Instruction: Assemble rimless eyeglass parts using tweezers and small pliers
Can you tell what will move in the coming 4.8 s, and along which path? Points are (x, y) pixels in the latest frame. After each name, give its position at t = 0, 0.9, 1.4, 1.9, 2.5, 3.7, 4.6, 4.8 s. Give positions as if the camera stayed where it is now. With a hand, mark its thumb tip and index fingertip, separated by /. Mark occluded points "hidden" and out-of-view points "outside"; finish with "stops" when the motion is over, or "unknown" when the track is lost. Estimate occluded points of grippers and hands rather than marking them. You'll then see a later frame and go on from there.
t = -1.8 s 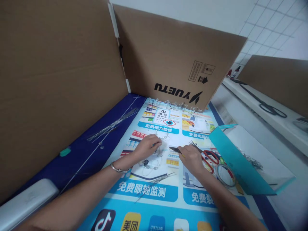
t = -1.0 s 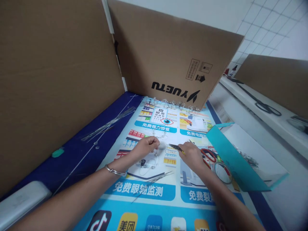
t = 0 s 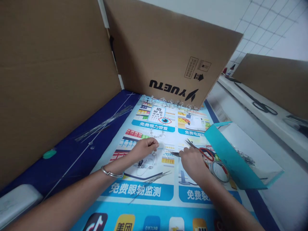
small pliers with yellow and black handles: (177, 154) (177, 151) (176, 150) (173, 155) (175, 152) (168, 151) (167, 154) (167, 155)
right hand: (186, 156)/(184, 158) (184, 153)/(183, 155) (180, 153)/(181, 154) (180, 157)/(180, 159) (183, 155)/(182, 156) (175, 152)/(171, 147) (173, 155)/(169, 151) (173, 155)/(169, 151)

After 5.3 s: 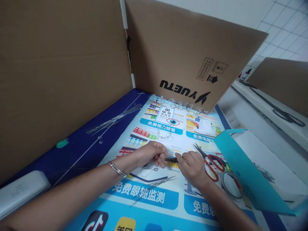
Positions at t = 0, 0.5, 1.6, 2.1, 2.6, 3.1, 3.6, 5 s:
left hand: (167, 148)/(167, 156) (167, 151)/(167, 157) (167, 151)/(167, 157) (167, 150)/(166, 156) (168, 150)/(166, 156) (167, 146)/(166, 155) (167, 147)/(166, 155) (168, 156)/(166, 162)
right hand: (181, 161)/(176, 155) (180, 162)/(176, 156) (180, 161)/(176, 156) (180, 161)/(176, 156) (180, 162)/(176, 156) (181, 161)/(176, 155) (181, 161)/(176, 155) (179, 167)/(178, 168)

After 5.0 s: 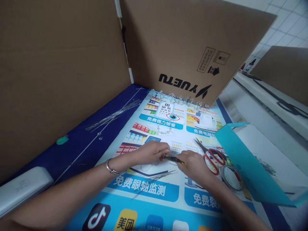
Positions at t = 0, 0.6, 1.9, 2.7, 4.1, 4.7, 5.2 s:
small pliers with yellow and black handles: (176, 160) (178, 159) (165, 156) (166, 157) (166, 157) (169, 159) (170, 159)
left hand: (168, 151)/(166, 156) (169, 151)/(171, 154) (168, 145)/(170, 151) (168, 147)/(169, 154) stops
right hand: (180, 162)/(179, 162) (181, 162)/(178, 162) (175, 158)/(169, 151) (174, 158)/(168, 151) (174, 158)/(170, 152) (173, 161)/(171, 160) (174, 161)/(172, 160)

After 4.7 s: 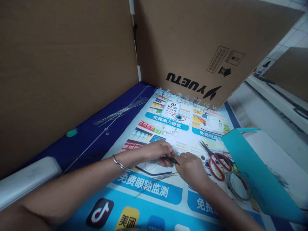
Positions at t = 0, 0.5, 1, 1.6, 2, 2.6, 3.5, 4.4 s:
small pliers with yellow and black handles: (174, 160) (175, 160) (177, 158) (179, 160) (179, 160) (184, 151) stops
small clear part with thin metal wire: (170, 155) (171, 154) (171, 152) (172, 153) (173, 154) (172, 143) (172, 145) (164, 142)
left hand: (175, 151)/(176, 156) (175, 151)/(176, 156) (174, 147)/(175, 152) (174, 149)/(176, 155) (174, 151)/(177, 157) (172, 140)/(174, 144) (172, 140)/(176, 140) (162, 143)/(163, 141)
right hand: (178, 163)/(177, 161) (179, 163)/(177, 162) (180, 162)/(178, 161) (178, 163)/(181, 168) (178, 163)/(181, 169) (183, 153)/(182, 157) (183, 156)/(185, 159) (182, 154)/(181, 153)

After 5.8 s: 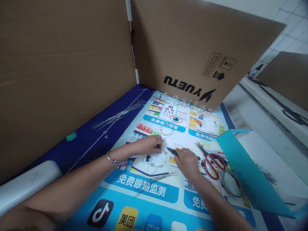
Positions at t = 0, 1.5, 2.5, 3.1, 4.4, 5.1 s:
small pliers with yellow and black handles: (174, 152) (175, 154) (178, 153) (175, 157) stops
small clear part with thin metal wire: (163, 147) (166, 149) (167, 148) (167, 151) (168, 152) (168, 154)
left hand: (161, 151)/(161, 150) (165, 152)/(165, 150) (166, 147)/(165, 149) (169, 148)/(167, 150) (169, 149)/(169, 153) (169, 151)/(167, 155)
right hand: (177, 155)/(176, 150) (179, 156)/(177, 152) (179, 157)/(179, 149) (177, 160)/(181, 159) (176, 160)/(180, 160) (175, 161)/(180, 163)

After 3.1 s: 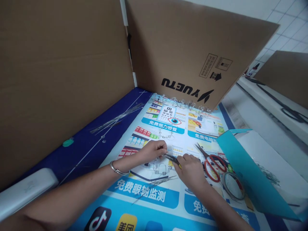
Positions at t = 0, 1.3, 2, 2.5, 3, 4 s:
right hand: (176, 163)/(180, 162) (175, 163)/(179, 163) (174, 164)/(179, 166) (173, 164)/(179, 167) stops

